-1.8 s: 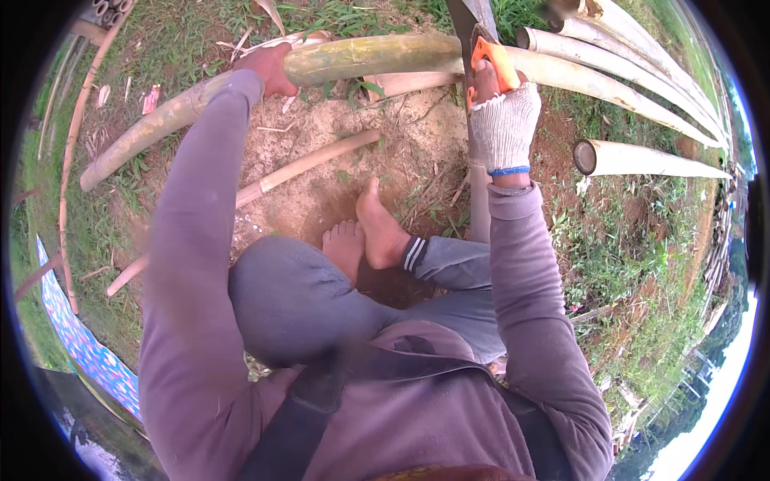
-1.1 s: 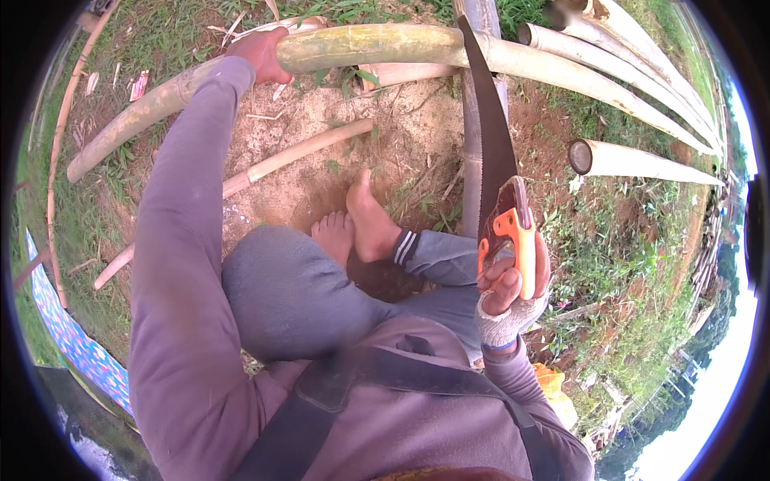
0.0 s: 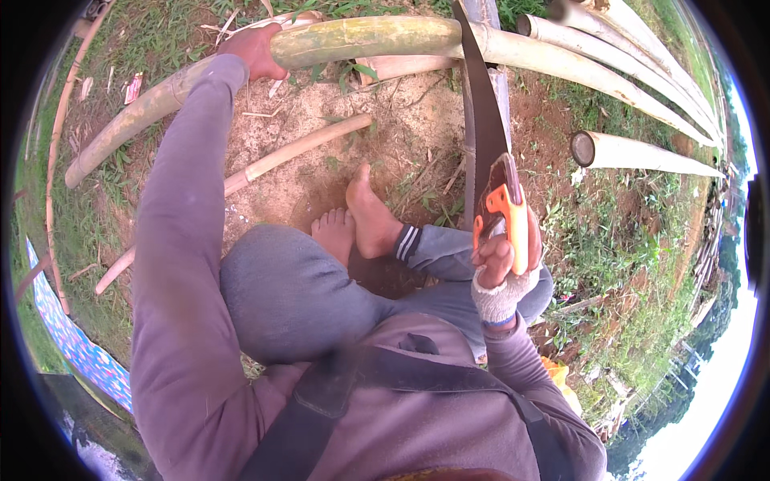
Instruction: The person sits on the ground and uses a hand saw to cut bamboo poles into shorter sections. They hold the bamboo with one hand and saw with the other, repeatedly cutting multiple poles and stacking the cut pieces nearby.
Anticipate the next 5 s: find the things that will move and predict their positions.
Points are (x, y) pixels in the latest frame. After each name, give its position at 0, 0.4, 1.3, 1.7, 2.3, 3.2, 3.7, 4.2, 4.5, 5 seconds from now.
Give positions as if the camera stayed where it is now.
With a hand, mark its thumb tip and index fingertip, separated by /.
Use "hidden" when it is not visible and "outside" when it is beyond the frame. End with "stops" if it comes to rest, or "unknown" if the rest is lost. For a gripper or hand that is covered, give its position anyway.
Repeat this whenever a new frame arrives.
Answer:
hand saw with orange handle: (497, 168) (490, 143) (498, 51) (486, 86) (497, 62) stops
long bamboo pole: (439, 36) (439, 34) (448, 35) (441, 36) (488, 39) (475, 29) (481, 27) (471, 48) (490, 61) (495, 83)
left hand: (280, 73)/(281, 29) (278, 73)/(277, 32) (282, 73)/(284, 27) (280, 72)/(280, 26) (278, 73)/(271, 25) (274, 108)/(270, 72) (257, 67)/(248, 45) (278, 81)/(286, 31) (288, 92)/(287, 51) (297, 119)/(287, 72)
right hand: (498, 216)/(516, 184) (492, 200)/(521, 171) (496, 80)/(504, 67) (496, 122)/(506, 105) (548, 267)/(557, 261) (473, 274)/(468, 271) (550, 274)/(540, 266) (462, 142)/(502, 120) (468, 150)/(507, 124) (492, 179)/(511, 157)

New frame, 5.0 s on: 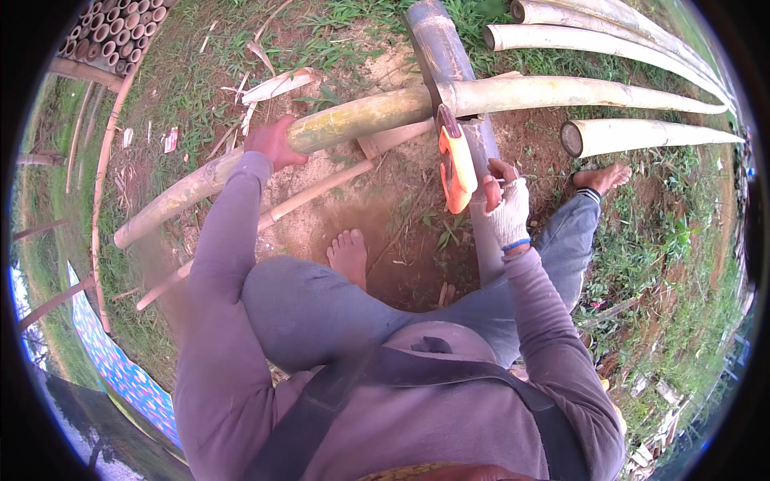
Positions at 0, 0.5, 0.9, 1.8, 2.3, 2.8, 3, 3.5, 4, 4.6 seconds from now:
hand saw with orange handle: (448, 126) (449, 146) (454, 160) (454, 160) (454, 160) (469, 140) (474, 117) (466, 134) (554, 159) (492, 163)
long bamboo pole: (469, 97) (471, 94) (494, 102) (489, 98) (470, 98) (482, 94) (489, 94) (483, 95) (482, 114) (484, 93)
left hand: (304, 159)/(292, 122) (300, 158)/(285, 119) (298, 159)/(286, 120) (304, 162)/(292, 124) (309, 159)/(293, 124) (317, 154)/(301, 122) (319, 156)/(302, 124) (315, 156)/(304, 122) (314, 177)/(301, 137) (307, 161)/(303, 122)
right hand: (476, 184)/(494, 161) (445, 198)/(451, 181) (529, 96)/(528, 105) (530, 79)/(536, 91) (527, 134)/(526, 126) (468, 179)/(470, 173) (477, 161)/(484, 152) (481, 163)/(497, 149) (559, 205)/(567, 191) (500, 207)/(510, 188)

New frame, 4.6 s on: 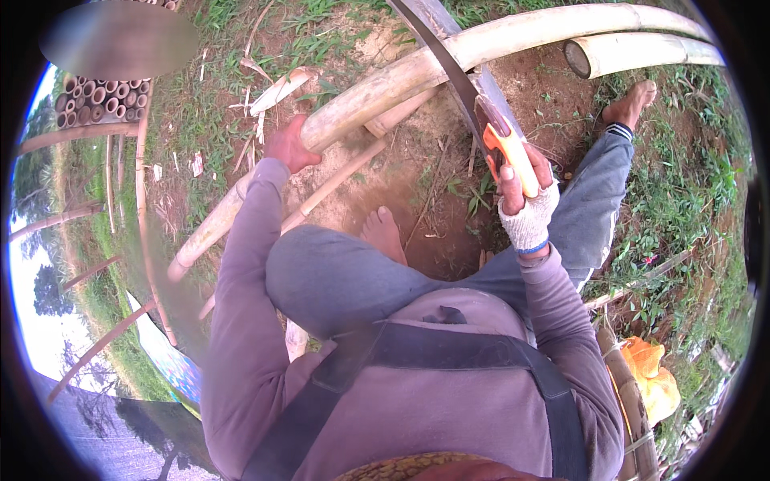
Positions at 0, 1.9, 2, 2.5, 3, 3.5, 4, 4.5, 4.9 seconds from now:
hand saw with orange handle: (491, 120) (468, 112) (480, 130) (453, 82) (494, 161) (480, 124) (482, 130) (481, 125) (450, 62)
left hand: (319, 157)/(307, 121) (431, 63)/(398, 61) (430, 63)/(397, 62) (407, 83)/(380, 60) (329, 151)/(309, 125) (330, 149)/(311, 122) (326, 148)/(308, 120) (328, 151)/(309, 123) (332, 145)/(312, 117)
right hand: (507, 167)/(517, 144) (484, 154)/(495, 127) (496, 183)/(509, 155) (467, 109)/(473, 87) (506, 199)/(518, 171) (493, 164)/(501, 140) (497, 173)/(502, 148) (496, 168)/(506, 143) (466, 95)/(474, 76)

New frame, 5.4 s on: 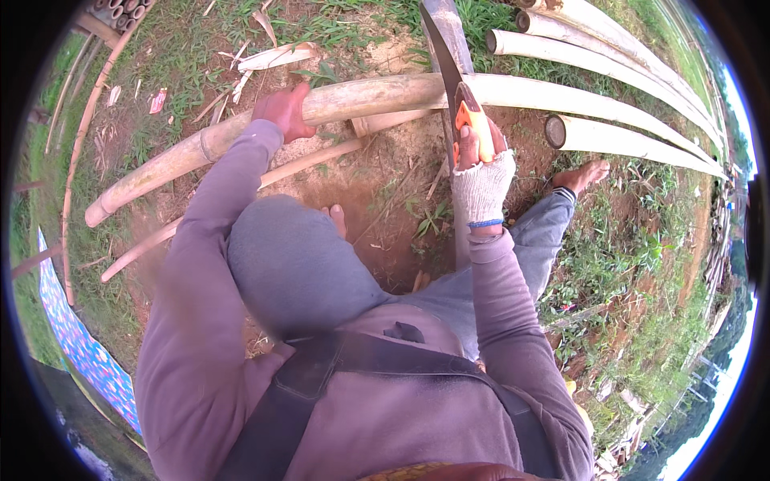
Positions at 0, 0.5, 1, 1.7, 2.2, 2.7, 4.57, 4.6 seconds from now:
hand saw with orange handle: (464, 102) (461, 91) (477, 144) (488, 205) (483, 214) (478, 214) (465, 160) (468, 177)
long bamboo pole: (487, 90) (487, 88) (482, 86) (476, 86) (474, 84) stops
right hand: (469, 138)/(478, 124) (466, 125)/(481, 115) (488, 193)/(492, 189) (502, 252)/(491, 241) (497, 250)/(489, 245) (494, 253)/(482, 240) (461, 176)/(466, 171) (467, 205)/(470, 199)

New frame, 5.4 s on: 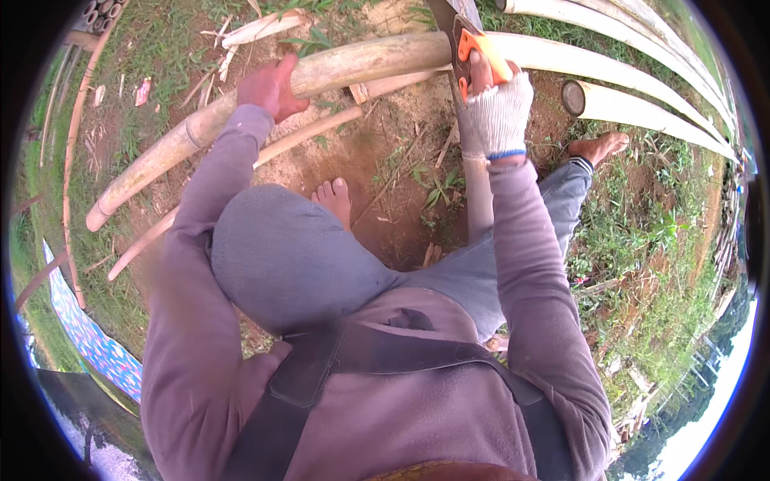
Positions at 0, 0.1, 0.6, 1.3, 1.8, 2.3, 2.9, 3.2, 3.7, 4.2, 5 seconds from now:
hand saw with orange handle: (467, 43) (464, 42) (459, 37) (482, 180) (474, 183) (467, 162) (470, 174) (458, 119) (456, 131) (466, 152) (459, 121)
long bamboo pole: (505, 51) (503, 45) (500, 50) (484, 39) (509, 45) (503, 45) (510, 51) (530, 56) (526, 57) (522, 59) (529, 56)
left hand: (298, 104)/(290, 62) (295, 104)/(288, 63) (297, 100)/(289, 59) (291, 108)/(280, 66) (285, 110)/(274, 69) (284, 109)/(272, 69) (284, 109)/(275, 65) (286, 104)/(278, 63) (285, 107)/(276, 66) (282, 110)/(272, 68) (278, 144)/(271, 103)
right hand: (473, 83)/(478, 84) (473, 77)/(477, 76) (465, 68)/(471, 69) (477, 214)/(482, 204) (468, 216)/(469, 210) (457, 202)/(465, 194) (461, 213)/(467, 204) (449, 158)/(459, 150) (452, 172)/(462, 168) (458, 187)/(468, 179) (448, 170)/(458, 163)

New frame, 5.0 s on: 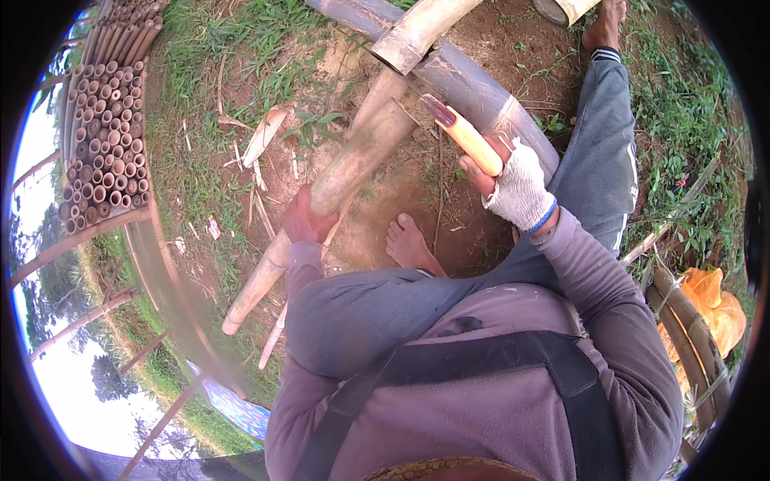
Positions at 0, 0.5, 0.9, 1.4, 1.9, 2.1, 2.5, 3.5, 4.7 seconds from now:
hand saw with orange handle: (443, 115) (468, 135) (462, 140) (436, 105) (464, 130) (453, 119) (469, 141) (433, 102) (439, 90)
long bamboo pole: (433, 18) (433, 18) outside (431, 31) (438, 13) (434, 25) (431, 30) (448, 13) (440, 14)
short bamboo section: (315, 204) (323, 232) (350, 191) stops
left hand: (336, 211)/(309, 184) (361, 221)/(340, 192) (405, 58)/(381, 32) (410, 44)/(388, 31) (407, 47)/(386, 32) (410, 47)/(390, 27) (408, 46)/(387, 25) (415, 46)/(397, 22) (413, 45)/(396, 20)
right hand: (462, 168)/(470, 154) (488, 191)/(489, 178) (483, 193)/(490, 179) (461, 155)/(463, 144) (486, 181)/(478, 169) (477, 175)/(475, 155) (484, 187)/(483, 176) (457, 154)/(461, 137) (460, 142)/(467, 137)

